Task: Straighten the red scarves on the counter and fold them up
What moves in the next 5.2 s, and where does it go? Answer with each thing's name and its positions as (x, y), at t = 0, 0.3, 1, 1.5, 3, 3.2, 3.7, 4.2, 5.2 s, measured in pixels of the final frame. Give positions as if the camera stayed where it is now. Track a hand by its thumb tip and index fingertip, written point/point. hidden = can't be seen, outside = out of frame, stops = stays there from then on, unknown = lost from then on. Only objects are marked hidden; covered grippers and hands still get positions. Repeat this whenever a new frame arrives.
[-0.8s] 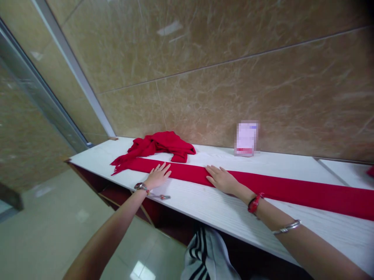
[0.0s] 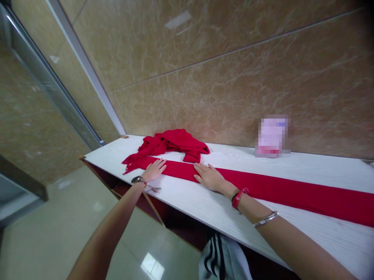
long red fringed scarf: (237, 182) (237, 182) (237, 182) (237, 182) (220, 173) (220, 173) (225, 170) (230, 171) (222, 170)
left hand: (165, 168)/(167, 162) (149, 165)/(149, 161) (174, 170)/(176, 163) (223, 165)/(229, 157) (291, 201)/(309, 198) (293, 205)/(314, 205) (299, 202)/(307, 187) (292, 199)/(299, 189) (266, 179)/(269, 173)
right hand: (195, 177)/(193, 168) (194, 176)/(193, 167) (204, 180)/(202, 171) (291, 179)/(289, 186) outside outside outside outside/(371, 162) (311, 172)/(302, 166)

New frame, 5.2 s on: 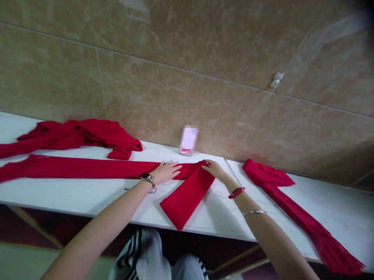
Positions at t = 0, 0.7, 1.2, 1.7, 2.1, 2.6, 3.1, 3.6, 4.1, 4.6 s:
long red fringed scarf: (151, 169) (157, 168) (161, 171) (165, 174) (169, 175) (168, 175) (168, 175) (169, 176) (165, 176) (165, 176)
left hand: (179, 173)/(182, 169) (180, 173)/(183, 167) (167, 178)/(174, 171) (158, 174)/(163, 171) (176, 181)/(178, 179) (170, 178)/(173, 179) (167, 173)/(169, 175) (165, 181)/(168, 183) (173, 188)/(183, 182) (172, 190)/(183, 183)
right hand: (202, 166)/(200, 163) (216, 172)/(205, 165) unknown

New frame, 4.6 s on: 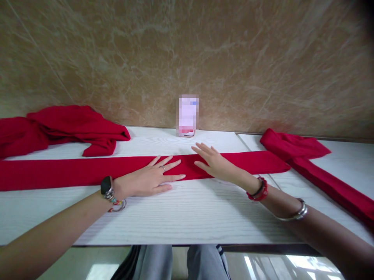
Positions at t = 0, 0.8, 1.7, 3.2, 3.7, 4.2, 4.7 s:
left hand: (172, 188)/(185, 177) (169, 175)/(170, 159) (168, 178)/(164, 156) (119, 179)/(126, 179) (121, 188)/(128, 185) (108, 176)/(104, 166) (107, 182)/(95, 166)
right hand: (197, 163)/(191, 150) (173, 169)/(171, 155) (194, 165)/(189, 153) (151, 177)/(147, 177) (150, 186)/(143, 186) (147, 191)/(139, 192) (90, 175)/(93, 163)

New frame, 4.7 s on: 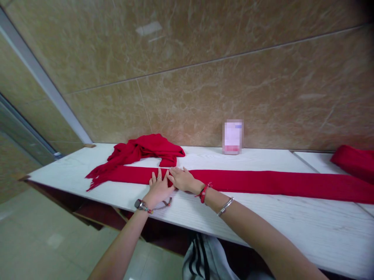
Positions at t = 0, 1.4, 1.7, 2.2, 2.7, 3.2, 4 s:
long red fringed scarf: (210, 180) (210, 180) (210, 180) (215, 175) (221, 178) (224, 176) (226, 176)
left hand: (176, 183)/(167, 171) (214, 184)/(214, 173) (211, 183)/(213, 172) (246, 191)/(249, 180) (262, 202)/(264, 189) (354, 199)/(350, 192) outside
right hand: (169, 176)/(168, 169) (277, 187)/(262, 183) (348, 192)/(324, 185) (351, 175)/(340, 167) outside/(360, 164) outside outside

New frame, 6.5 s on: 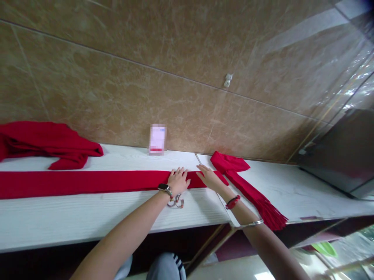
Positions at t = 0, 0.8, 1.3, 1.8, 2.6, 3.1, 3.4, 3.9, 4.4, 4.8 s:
long red fringed scarf: (127, 181) (135, 176) (139, 172) (121, 176) (120, 177) (120, 177) (120, 177) (125, 173) (139, 173) (140, 173)
left hand: (190, 180)/(188, 172) (184, 198)/(178, 182) (198, 183)/(194, 172) (149, 175)/(148, 167) (162, 194)/(163, 180) (161, 193)/(163, 180) (156, 192)/(160, 180) (161, 188)/(162, 178) unknown

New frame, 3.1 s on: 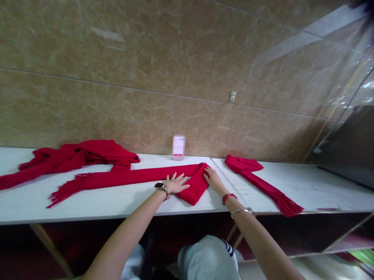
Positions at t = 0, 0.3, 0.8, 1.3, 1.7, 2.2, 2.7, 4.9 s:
long red fringed scarf: (159, 173) (159, 173) (161, 171) (171, 172) stops
right hand: (203, 175)/(203, 171) (204, 174)/(203, 169) (205, 164)/(202, 161) (205, 167)/(202, 163) (208, 169)/(208, 162) (210, 167)/(209, 164) (206, 167)/(207, 160) (168, 182)/(166, 174)

